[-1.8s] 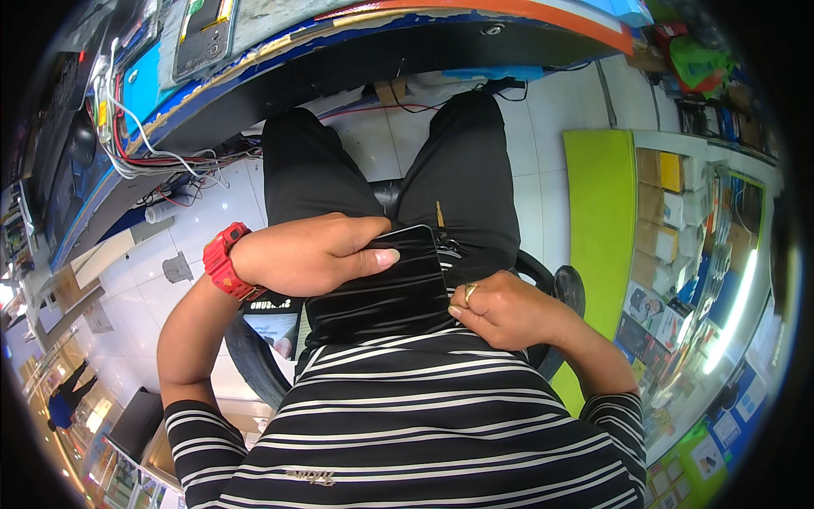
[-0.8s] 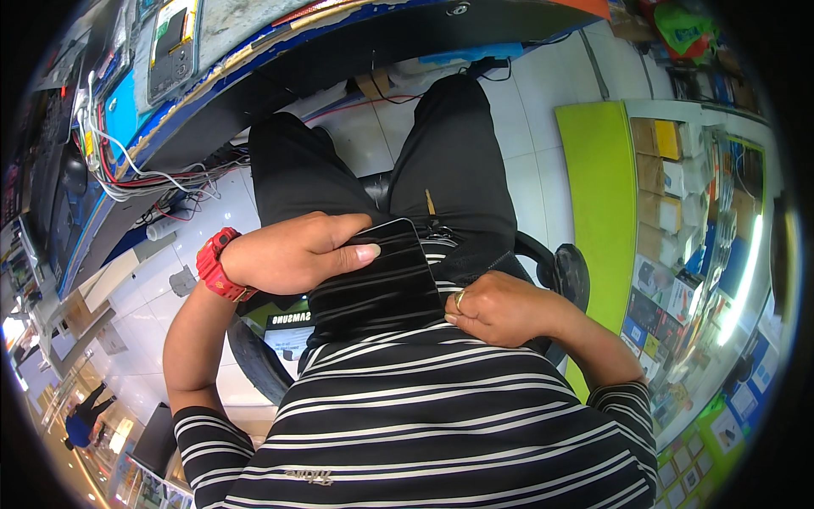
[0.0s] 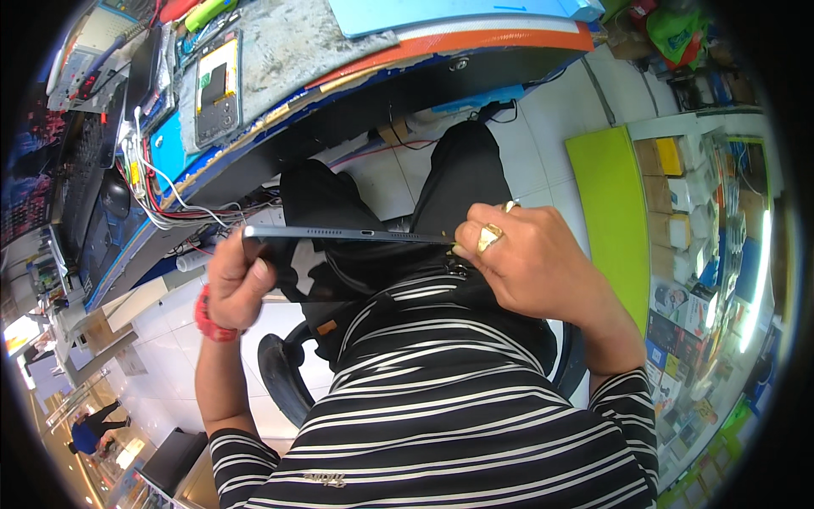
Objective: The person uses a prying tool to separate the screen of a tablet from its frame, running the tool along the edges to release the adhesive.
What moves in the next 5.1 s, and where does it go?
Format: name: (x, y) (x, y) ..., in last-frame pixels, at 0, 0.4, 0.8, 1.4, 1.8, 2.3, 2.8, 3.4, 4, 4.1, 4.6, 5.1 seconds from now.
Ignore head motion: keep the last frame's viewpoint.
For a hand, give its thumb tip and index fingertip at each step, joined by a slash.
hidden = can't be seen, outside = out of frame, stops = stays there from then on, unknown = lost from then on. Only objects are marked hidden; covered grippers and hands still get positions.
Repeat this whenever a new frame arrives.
black tablet: (356, 257) (350, 272) (335, 274) (335, 274) (332, 273) (329, 263) (326, 267) (330, 284) (333, 290) (333, 291) (329, 295) (341, 290)
green plastic prying tool: (454, 248) (430, 236) (410, 227) (385, 215) (374, 205) (371, 194) (366, 191) (378, 237) (390, 273) (389, 270) hidden hidden
left hand: (268, 264)/(274, 244) (291, 297)/(299, 287) (325, 279)/(320, 257) (327, 242)/(328, 234) (321, 236)/(319, 226) (311, 209)/(306, 204) (328, 214)/(308, 200) (355, 262)/(335, 248) (360, 283)/(343, 267) (359, 283)/(342, 268) (354, 291)/(335, 272) (371, 285)/(360, 266)
right hand: (466, 251)/(465, 246) (450, 242)/(427, 232) (406, 238)/(396, 237) (387, 219)/(396, 221) (376, 205)/(387, 217) (353, 183)/(366, 199) (344, 185)/(356, 198) (380, 239)/(398, 237) (391, 277)/(396, 276) (389, 277)/(395, 275) (407, 282)/(400, 274) (413, 284)/(414, 279)

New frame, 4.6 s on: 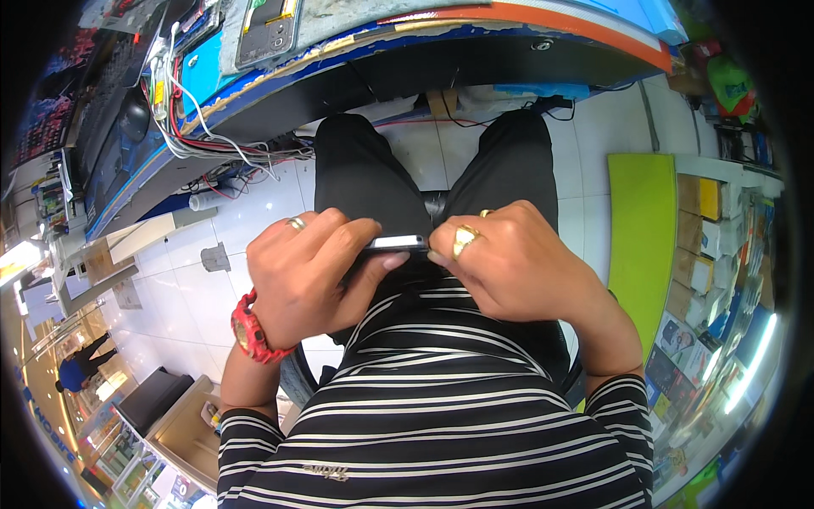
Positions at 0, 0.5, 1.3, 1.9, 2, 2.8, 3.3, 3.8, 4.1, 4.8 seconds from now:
black tablet: (359, 257) (371, 254) (366, 249) (362, 248) (361, 250) (351, 254) (347, 267) (345, 286) (350, 303) (356, 307)
green plastic prying tool: hidden hidden hidden (449, 233) (447, 233) hidden hidden (430, 284) (443, 285) (457, 286)
left hand: (388, 258)/(373, 232) (405, 255)/(399, 230) (385, 231)/(379, 198) (396, 252)/(404, 202) (393, 253)/(401, 203) (381, 274)/(365, 253) (382, 289)/(368, 275) (377, 290)/(368, 293) (381, 317)/(366, 318) (365, 343)/(354, 347)
right hand: (449, 259)/(444, 248) (448, 262)/(450, 257) (425, 271)/(434, 271) (444, 241)/(453, 239) (442, 242)/(451, 237) (426, 253)/(429, 241) (425, 264)/(424, 257) (423, 282)/(428, 273) (438, 290)/(441, 278) (453, 293)/(448, 273)

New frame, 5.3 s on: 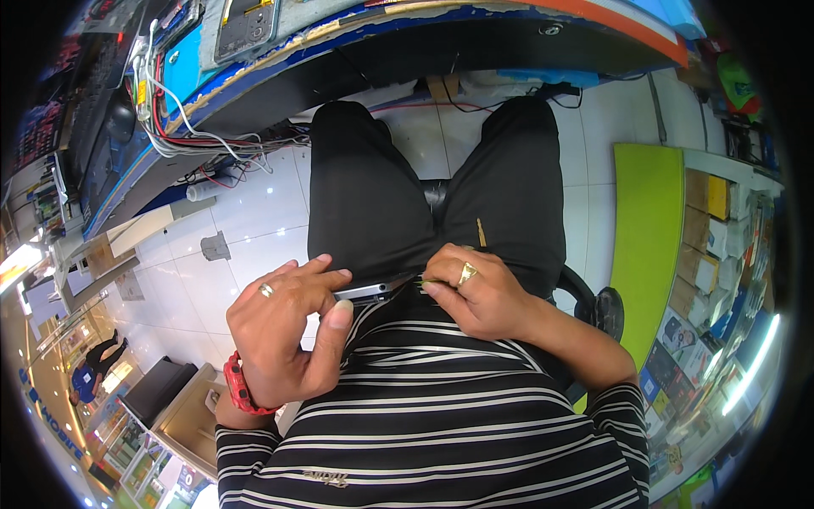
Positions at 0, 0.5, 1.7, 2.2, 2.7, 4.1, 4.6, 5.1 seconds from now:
black tablet: (336, 295) (342, 224) (341, 217) (345, 223) (345, 226) (334, 224) (338, 234) (323, 234)
green plastic prying tool: (426, 282) (430, 228) (416, 217) (419, 242) (420, 267) (414, 227) (400, 250) (371, 231)
left hand: (340, 302)/(331, 306) (333, 149)/(318, 168) (338, 123)/(329, 143) (344, 129)/(337, 149) (344, 140)/(336, 160) (333, 132)/(312, 153) (266, 183)/(279, 191) (270, 209)/(253, 210)
right hand: (426, 289)/(429, 282) (420, 230)/(424, 230) (408, 220)/(413, 220) (416, 247)/(425, 250) (421, 273)/(425, 275) (400, 234)/(402, 227) (415, 243)/(406, 236) (383, 236)/(380, 225)

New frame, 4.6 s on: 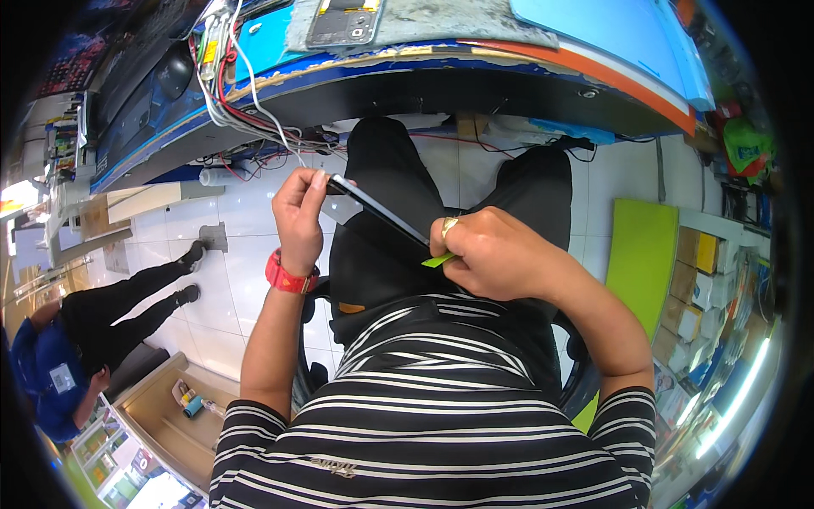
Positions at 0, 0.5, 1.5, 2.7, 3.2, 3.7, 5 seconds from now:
black tablet: (382, 235) (367, 233) (393, 247) (407, 251) (409, 252) (412, 259) (449, 264)
green plastic prying tool: (439, 260) (414, 238) (418, 223) hidden hidden hidden (546, 275)
left hand: (318, 174)/(326, 185) (316, 199)/(298, 197) (375, 222)/(364, 225) (385, 217)/(371, 226) (384, 220)/(372, 228) (390, 230)/(380, 241) (458, 265)/(460, 257)
right hand: (453, 256)/(447, 247) (424, 244)/(424, 234) (424, 237)/(425, 226) (475, 262)/(479, 257) (493, 274)/(489, 266) (508, 286)/(502, 277) (536, 275)/(533, 267)

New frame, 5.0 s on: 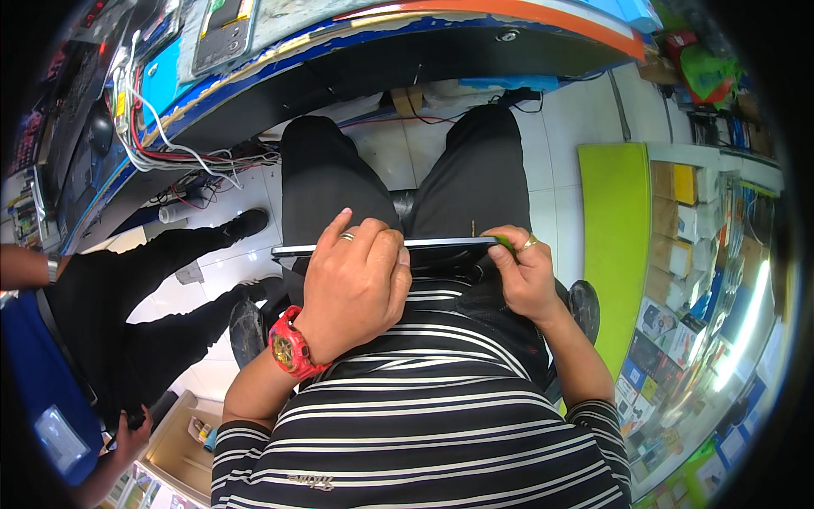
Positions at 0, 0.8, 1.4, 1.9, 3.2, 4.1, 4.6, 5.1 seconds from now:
black tablet: (389, 255) (395, 257) (394, 257) (396, 240) (396, 239) (396, 231) (397, 246) (402, 247)
green plastic prying tool: (504, 242) (502, 245) (528, 241) (493, 174) (470, 179) (480, 184) hidden hidden
left hand: (395, 254)/(395, 246) (441, 258)/(443, 250) (441, 242)/(441, 240) (430, 181)/(422, 188) (428, 178)/(422, 184) (422, 175)/(420, 186) (423, 202)/(422, 207) (426, 218)/(426, 220)
right hand: (492, 245)/(487, 236) (494, 247)/(486, 238) (517, 244)/(518, 207) (493, 176)/(485, 156) (472, 183)/(478, 180) (476, 185)/(476, 192) (483, 213)/(483, 213) (483, 237)/(482, 236)

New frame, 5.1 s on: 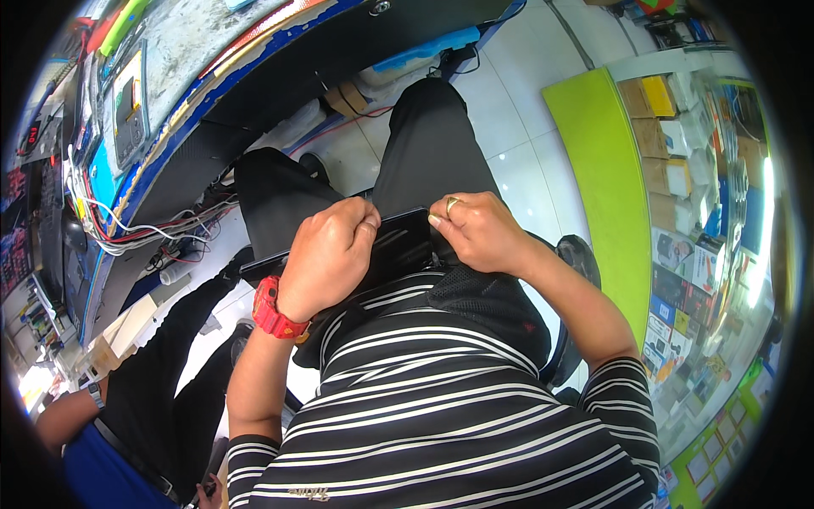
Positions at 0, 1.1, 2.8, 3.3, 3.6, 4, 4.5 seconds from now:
black tablet: (348, 258) (330, 262) (361, 223) (360, 231) (360, 234) (368, 244) (376, 258)
green plastic prying tool: hidden hidden hidden hidden hidden (522, 226) (493, 264)
left hand: (363, 223)/(367, 224) (347, 226)/(349, 229) (386, 219)/(378, 218) (391, 208)/(368, 227) (395, 207)/(369, 234) (399, 224)/(369, 254) (391, 266)/(371, 261)
right hand: (434, 222)/(436, 220) (420, 250)/(440, 252) (473, 213)/(469, 211) (462, 226)/(463, 227) (464, 231)/(461, 232) (496, 225)/(499, 221) (479, 281)/(484, 266)

